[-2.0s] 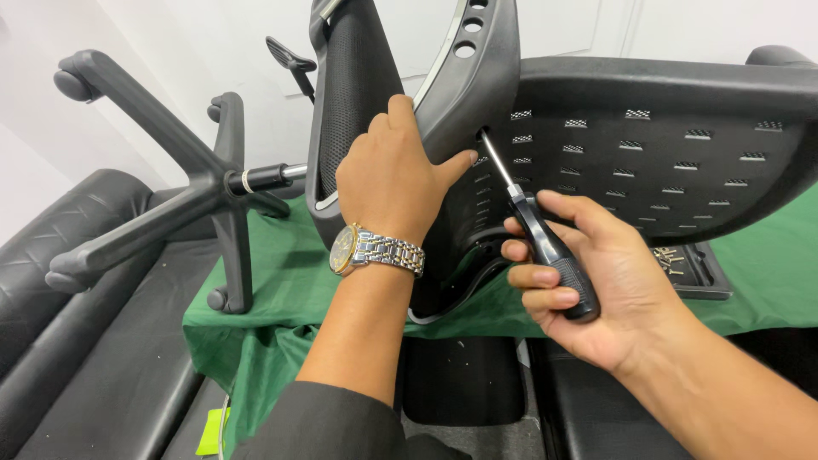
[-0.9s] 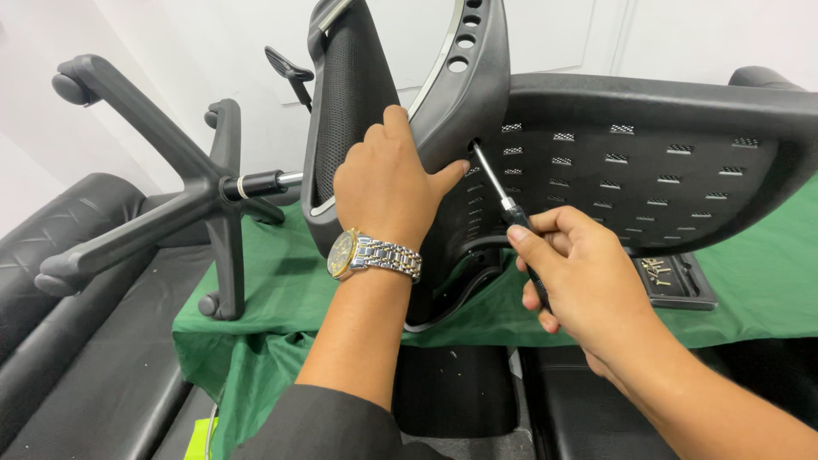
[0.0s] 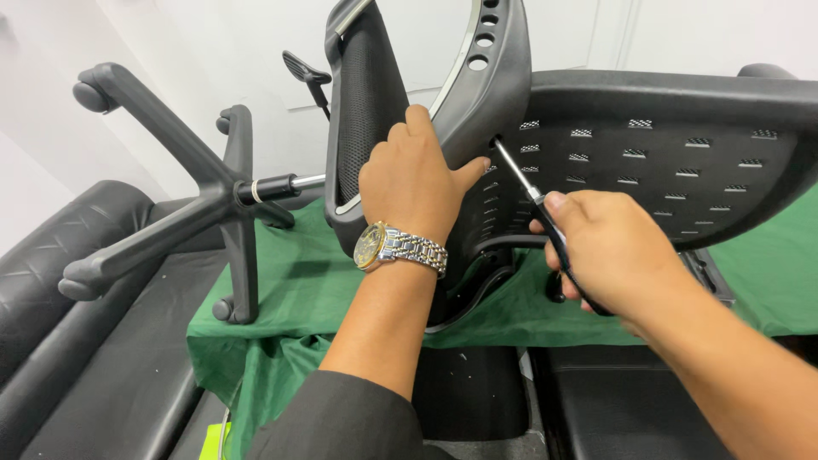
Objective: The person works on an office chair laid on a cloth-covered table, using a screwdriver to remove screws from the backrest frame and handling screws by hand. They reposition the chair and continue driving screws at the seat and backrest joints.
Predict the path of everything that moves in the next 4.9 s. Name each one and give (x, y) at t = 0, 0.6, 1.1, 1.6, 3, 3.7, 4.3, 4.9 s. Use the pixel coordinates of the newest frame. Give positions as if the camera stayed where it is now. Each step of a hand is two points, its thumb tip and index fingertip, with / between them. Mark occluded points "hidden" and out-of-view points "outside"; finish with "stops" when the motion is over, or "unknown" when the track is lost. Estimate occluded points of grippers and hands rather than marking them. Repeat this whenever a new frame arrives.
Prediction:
large black-handled screwdriver: (551, 227) (542, 223) (543, 235) (547, 231) (581, 295) (621, 297) (598, 285) (606, 294)
left hand: (482, 164)/(423, 137) (484, 163)/(424, 137) (483, 166)/(424, 138) (483, 167)/(424, 140) (456, 154)/(415, 126) (542, 309)/(532, 305) (637, 331)/(630, 316) (672, 324)/(664, 316)
right hand: (551, 196)/(540, 238) (527, 197)/(526, 238) (543, 188)/(522, 236) (552, 183)/(523, 225) (577, 273)/(544, 261) (605, 313)/(605, 297) (616, 306)/(602, 285) (669, 278)/(663, 265)

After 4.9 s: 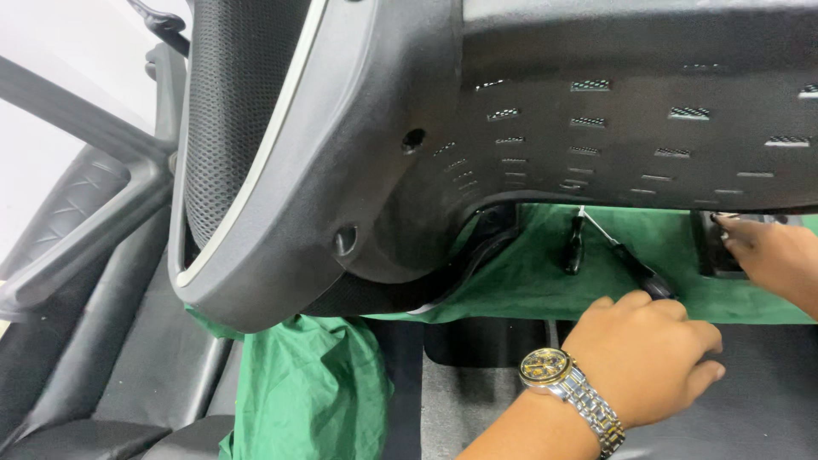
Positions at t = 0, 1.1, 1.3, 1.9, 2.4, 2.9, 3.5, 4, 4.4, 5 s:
small metal screw: hidden (681, 252) (602, 263) (359, 252) (330, 253) (344, 241) (341, 238) (341, 242) hidden hidden
black office chair: (339, 172) (339, 172) (339, 172) (339, 172) (356, 170) (361, 168) (358, 170) (356, 171) (359, 169) (368, 168)
left hand: (714, 377)/(703, 356) (663, 253)/(676, 260) (591, 271)/(605, 274) (225, 298)/(219, 284) (263, 173)/(250, 140) (283, 206)/(257, 148) (296, 226)/(249, 151) (285, 224)/(252, 179) (287, 214)/(258, 163) (333, 243)/(236, 131)
right hand: (730, 239)/(725, 219) (679, 259)/(684, 238) (618, 295)/(604, 260) (373, 274)/(376, 263) (335, 259)/(338, 253) (344, 240)/(364, 234) (346, 241)/(353, 240) (345, 239)/(355, 240) (354, 237)/(368, 233) (339, 237)/(365, 211)

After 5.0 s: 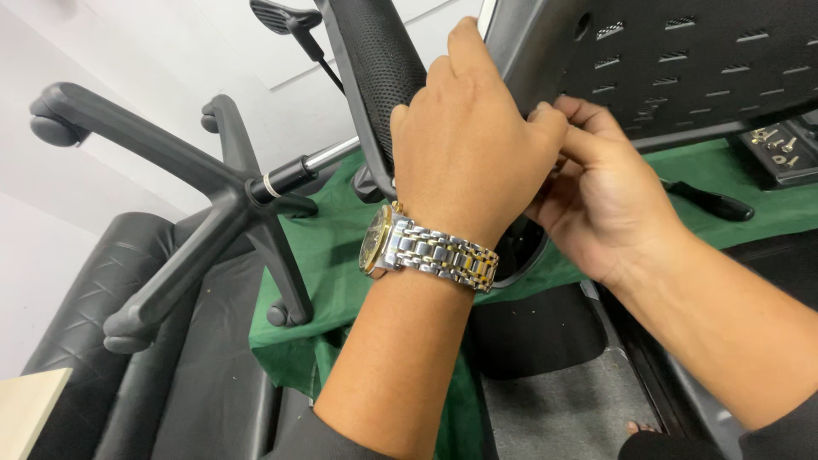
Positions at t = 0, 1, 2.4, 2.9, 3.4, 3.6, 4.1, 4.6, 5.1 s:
large black-handled screwdriver: (697, 195) (701, 214) (620, 236) (629, 230) (651, 242) (642, 239) (647, 234) (624, 219) (628, 211)
black office chair: (505, 92) (501, 90) (485, 101) (488, 103) (487, 98) (490, 98) (489, 90) stops
left hand: (540, 112)/(459, 23) (547, 99)/(479, 7) (518, 102)/(465, 30) (563, 177)/(589, 60) (553, 157)/(552, 124) (543, 135)/(544, 123) (537, 138)/outside (543, 136)/outside (540, 138)/outside
right hand: (544, 106)/(549, 92) (697, 226)/(706, 221) (633, 268)/(632, 239) (657, 258)/(643, 248) (697, 230)/(659, 260) (682, 236)/(663, 242) (705, 232)/(642, 238) (657, 245)/(627, 233) (656, 268)/(658, 214)

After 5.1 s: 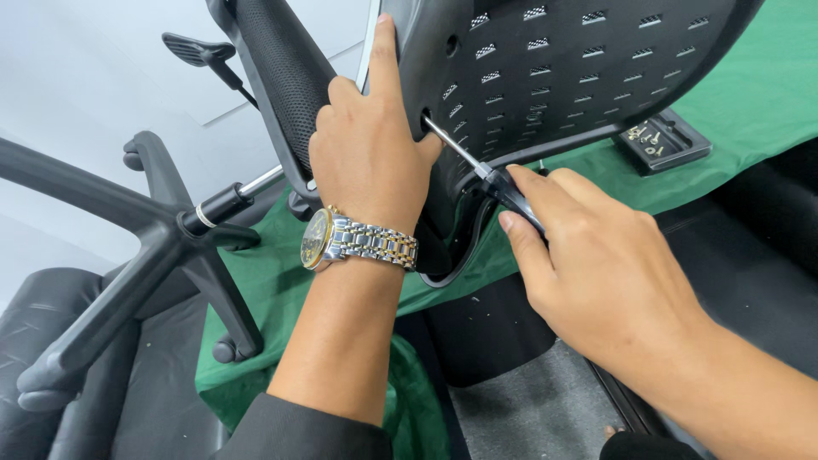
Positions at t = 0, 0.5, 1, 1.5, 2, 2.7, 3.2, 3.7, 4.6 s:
left hand: (433, 140)/(376, 17) (434, 140)/(379, 15) (434, 140)/(378, 18) (436, 142)/(379, 19) (436, 139)/(379, 14) (438, 141)/(385, 16) (438, 142)/(387, 20) (436, 142)/(386, 19) (441, 143)/(360, 12)
right hand: (521, 228)/(520, 187) (517, 215)/(519, 209) (545, 181)/(509, 196) (519, 216)/(513, 167) (507, 217)/(511, 175) (519, 196)/(518, 203) (528, 189)/(504, 215) (509, 196)/(504, 170) (610, 27)/(645, 17)

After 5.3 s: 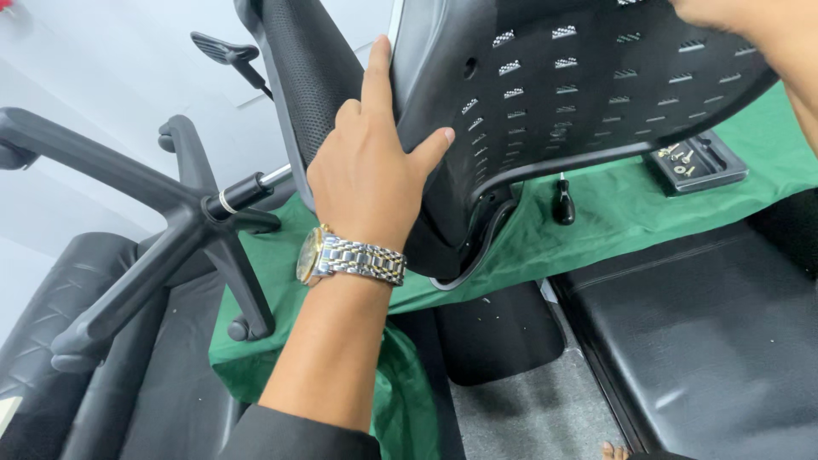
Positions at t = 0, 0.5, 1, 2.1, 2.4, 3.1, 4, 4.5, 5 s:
large black-handled screwdriver: hidden hidden hidden hidden hidden (543, 218) (528, 224) (524, 222) (505, 235)
black office chair: (406, 130) (406, 125) (418, 127) (414, 126) (412, 127) (420, 126) stops
left hand: (448, 140)/(377, 33) (446, 137)/(383, 31) (445, 137)/(377, 42) (456, 125)/(380, 51) (456, 118)/(379, 75) (444, 72)/(377, 118) (448, 75)/(380, 110) stops
right hand: (634, 35)/(675, 15) (559, 130)/(597, 107) (446, 344)/(477, 315) (656, 35)/outside unknown

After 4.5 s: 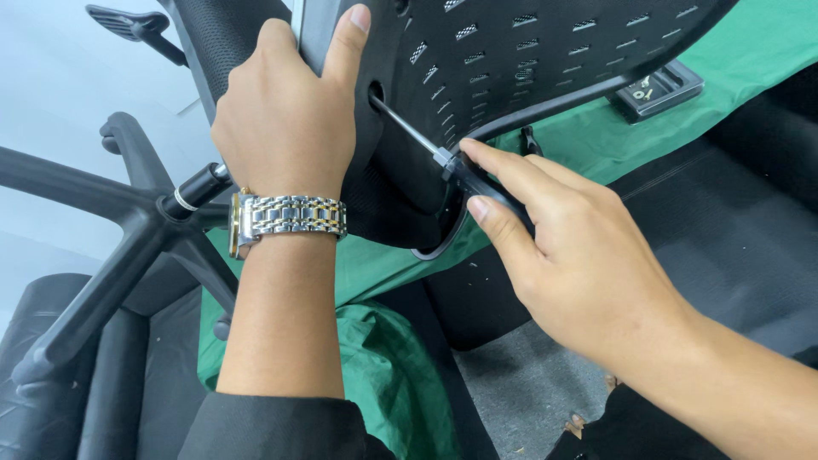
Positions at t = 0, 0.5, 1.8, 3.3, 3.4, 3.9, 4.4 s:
large black-handled screwdriver: (468, 176) (453, 195) (452, 189) (450, 203) (444, 200) (465, 188) (458, 168)
right hand: (470, 202)/(465, 141) (459, 223)/(460, 166) (470, 212)/(465, 165) (445, 225)/(453, 179) (444, 229)/(452, 182) (469, 217)/(478, 161) (468, 169)/(469, 174)

